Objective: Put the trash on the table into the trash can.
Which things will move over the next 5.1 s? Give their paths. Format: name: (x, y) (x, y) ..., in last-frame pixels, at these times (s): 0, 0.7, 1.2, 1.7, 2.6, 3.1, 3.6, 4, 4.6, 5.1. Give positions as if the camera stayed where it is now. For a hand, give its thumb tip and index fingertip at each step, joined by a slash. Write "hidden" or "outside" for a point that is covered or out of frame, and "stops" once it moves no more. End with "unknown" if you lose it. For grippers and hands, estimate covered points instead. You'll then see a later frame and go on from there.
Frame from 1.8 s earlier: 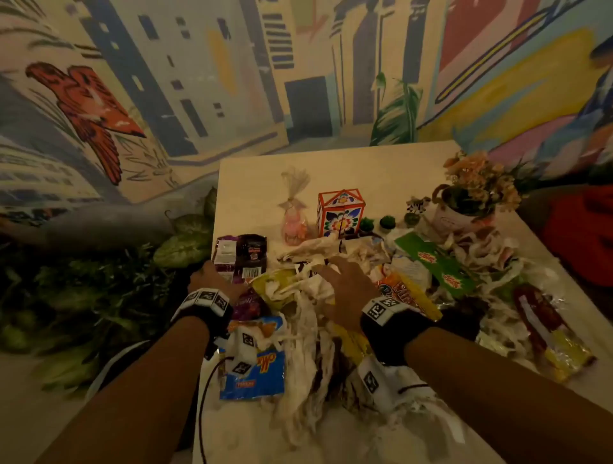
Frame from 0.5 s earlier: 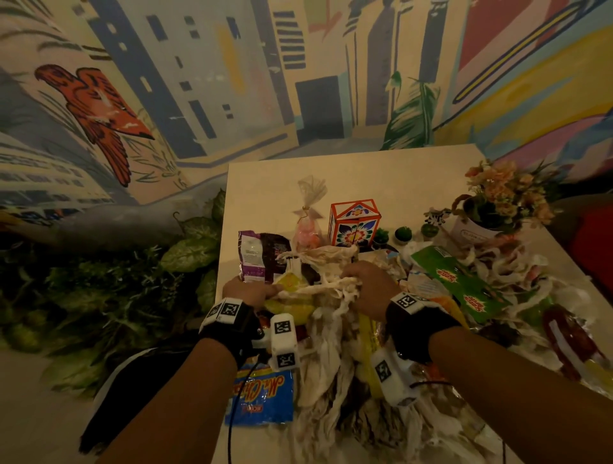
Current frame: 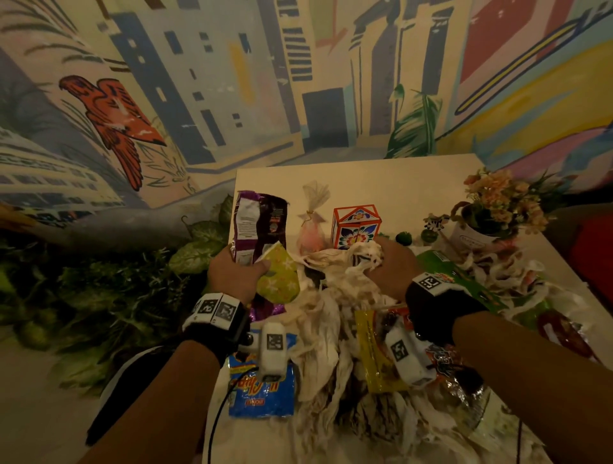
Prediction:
purple and yellow snack wrappers: (262, 245) (236, 239) (145, 274) (75, 324) (152, 403) (145, 405) stops
black-and-white striped wrapper with paper strips: (364, 256) (371, 249) (323, 254) (194, 296) (188, 388) (177, 386) (177, 386) (177, 386) (177, 386) hidden
blue chips bag: (262, 385) (262, 385) (262, 385) (262, 385) (262, 385) (262, 385) (262, 385) (262, 385) (233, 371) (276, 382)
bunch of white paper strips: (321, 354) (321, 354) (321, 354) (321, 354) (321, 354) (321, 354) (321, 354) (321, 354) (315, 383) (330, 330)
left hand: (272, 261)/(258, 250) (251, 247)/(237, 238) (161, 280)/(144, 279) (81, 336)/(75, 342) (137, 398)/(141, 402) (90, 395)/(94, 395) (184, 310)/(181, 308) (271, 401)/(270, 319) (298, 378)/(285, 358) (298, 343)/(286, 340)
right hand: (359, 265)/(360, 248) (365, 237)/(366, 230) (311, 245)/(310, 243) (153, 290)/(145, 289) (139, 381)/(150, 382) (130, 365)/(143, 359) (250, 323)/(256, 315) (337, 391)/(317, 333) (322, 387)/(321, 355) (353, 349)/(353, 325)

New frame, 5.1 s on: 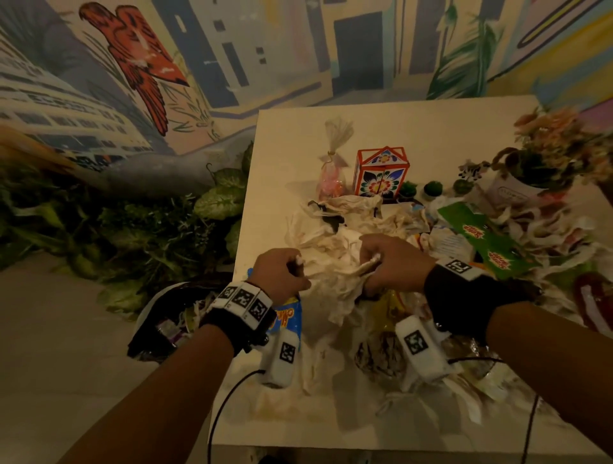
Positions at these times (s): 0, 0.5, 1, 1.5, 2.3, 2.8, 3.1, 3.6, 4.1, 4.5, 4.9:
blue chips bag: (286, 316) (277, 291) (235, 241) (143, 296) (169, 323) (164, 317) (164, 317) hidden hidden hidden hidden
bunch of white paper strips: (343, 273) (393, 243) (352, 218) (214, 253) (179, 315) (200, 316) stops
crumpled white tissue wad: (333, 216) (333, 216) (333, 216) (333, 216) (333, 216) (333, 216) (333, 216) (333, 216) (357, 223) (358, 247) (360, 253)
yellow and orange snack bag: (393, 311) (393, 311) (393, 311) (393, 311) (393, 311) (393, 311) (393, 311) (393, 311) (393, 311) (411, 292) (405, 296)
left hand: (309, 282)/(298, 277) (280, 252)/(270, 252) (217, 202)/(204, 202) (125, 267)/(111, 273) (151, 316)/(146, 317) (114, 328)/(115, 327) (133, 263)/(132, 263) (287, 238)/(282, 221) (359, 263)/(343, 207) (346, 260)/(349, 245) (361, 269)/(359, 260)
right hand: (364, 290)/(366, 268) (407, 253)/(406, 228) (366, 223)/(364, 209) (204, 253)/(203, 242) (162, 313)/(164, 307) (162, 302)/(176, 297) (164, 275)/(173, 271) (374, 258)/(381, 247) (405, 301)/(400, 253) (410, 302)/(395, 241) (399, 286)/(390, 255)

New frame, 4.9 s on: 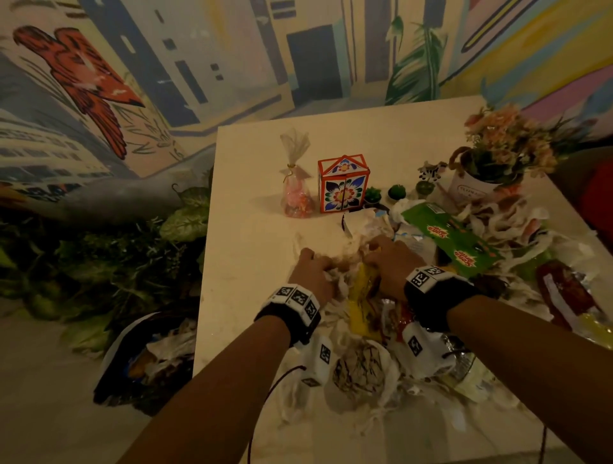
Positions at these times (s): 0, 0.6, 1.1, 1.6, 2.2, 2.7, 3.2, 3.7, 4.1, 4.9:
crumpled white tissue wad: (331, 264) (296, 224) (300, 228) (289, 171) (115, 217) (102, 285) (142, 341) (136, 362) stops
yellow and orange snack bag: (377, 306) (375, 304) (408, 247) (407, 194) (263, 216) (149, 282) (152, 314) (159, 353) stops
left hand: (333, 282)/(330, 272) (288, 242)/(284, 241) (292, 245)/(288, 241) (278, 193)/(269, 176) (100, 225)/(87, 212) (93, 293)/(88, 285) (144, 342)/(146, 351) (87, 357)/(93, 355) (83, 346)/(85, 344) (251, 295)/(250, 278)
right hand: (372, 295)/(360, 264) (372, 283)/(360, 258) (391, 226)/(387, 221) (402, 151)/(382, 139) (247, 174)/(232, 162) (136, 247)/(126, 234) (154, 284)/(141, 284) (144, 329)/(154, 320) (141, 329)/(156, 320) (339, 269)/(338, 255)

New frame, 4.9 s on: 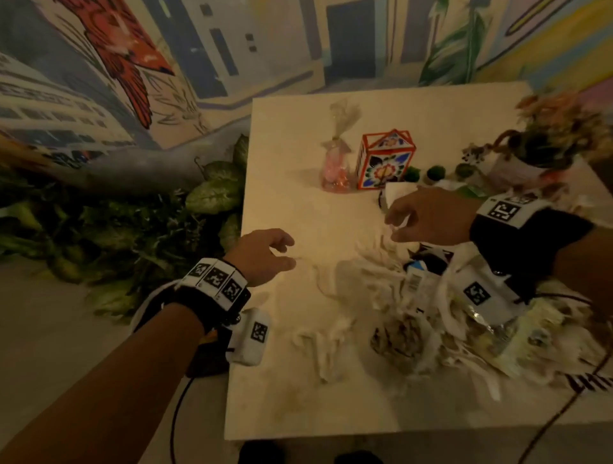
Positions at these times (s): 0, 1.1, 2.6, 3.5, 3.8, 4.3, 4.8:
small white milk carton with barcode: (420, 285) (420, 285) (395, 274) (275, 194) (198, 213) (121, 278) (165, 307)
crumpled patterned paper ball: (400, 340) (393, 320) (469, 243) (414, 137) (330, 156) (157, 217) (185, 282)
left hand: (295, 259)/(292, 244) (332, 312)/(330, 310) (402, 282)/(385, 267) (287, 197)/(270, 176) (209, 213)/(195, 198) (132, 278)/(119, 273) (166, 305)/(161, 300)
right hand: (388, 238)/(385, 226) (393, 343)/(379, 295) (464, 267)/(459, 223) (409, 186)/(407, 127) (328, 201)/(320, 146) (151, 250)/(155, 209) (168, 302)/(190, 276)

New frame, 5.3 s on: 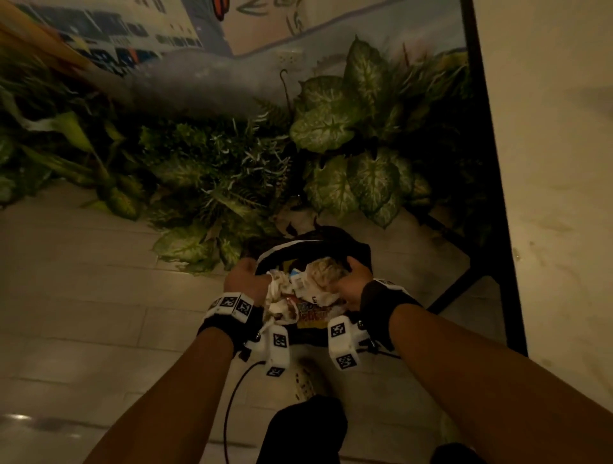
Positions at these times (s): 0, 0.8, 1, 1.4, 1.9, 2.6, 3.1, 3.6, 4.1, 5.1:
white-blue carton with red-brown wrapper: hidden outside outside outside outside outside outside outside (542, 191) (260, 241)
crushed red can: outside outside outside outside outside outside outside outside outside (355, 262)
left hand: (267, 275)/(256, 268) outside outside outside outside outside outside outside (523, 184)/(485, 164) (257, 251)/(240, 240)
right hand: (322, 282)/(345, 257) outside outside outside outside outside outside outside outside (348, 239)/(351, 238)

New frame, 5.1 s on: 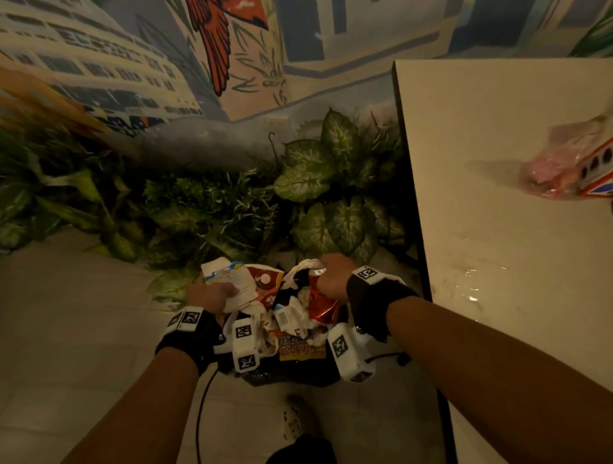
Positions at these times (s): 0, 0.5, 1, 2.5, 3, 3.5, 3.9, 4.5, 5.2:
white-blue carton with red-brown wrapper: (239, 282) (256, 312) (268, 317) stops
crushed red can: (323, 298) (299, 322) stops
left hand: (237, 290)/(223, 281) (259, 321)/(247, 318) (258, 260)/(253, 256) outside outside outside outside outside outside
right hand: (312, 279)/(316, 278) (289, 313)/(292, 299) (344, 287)/(336, 269) outside outside outside outside outside outside

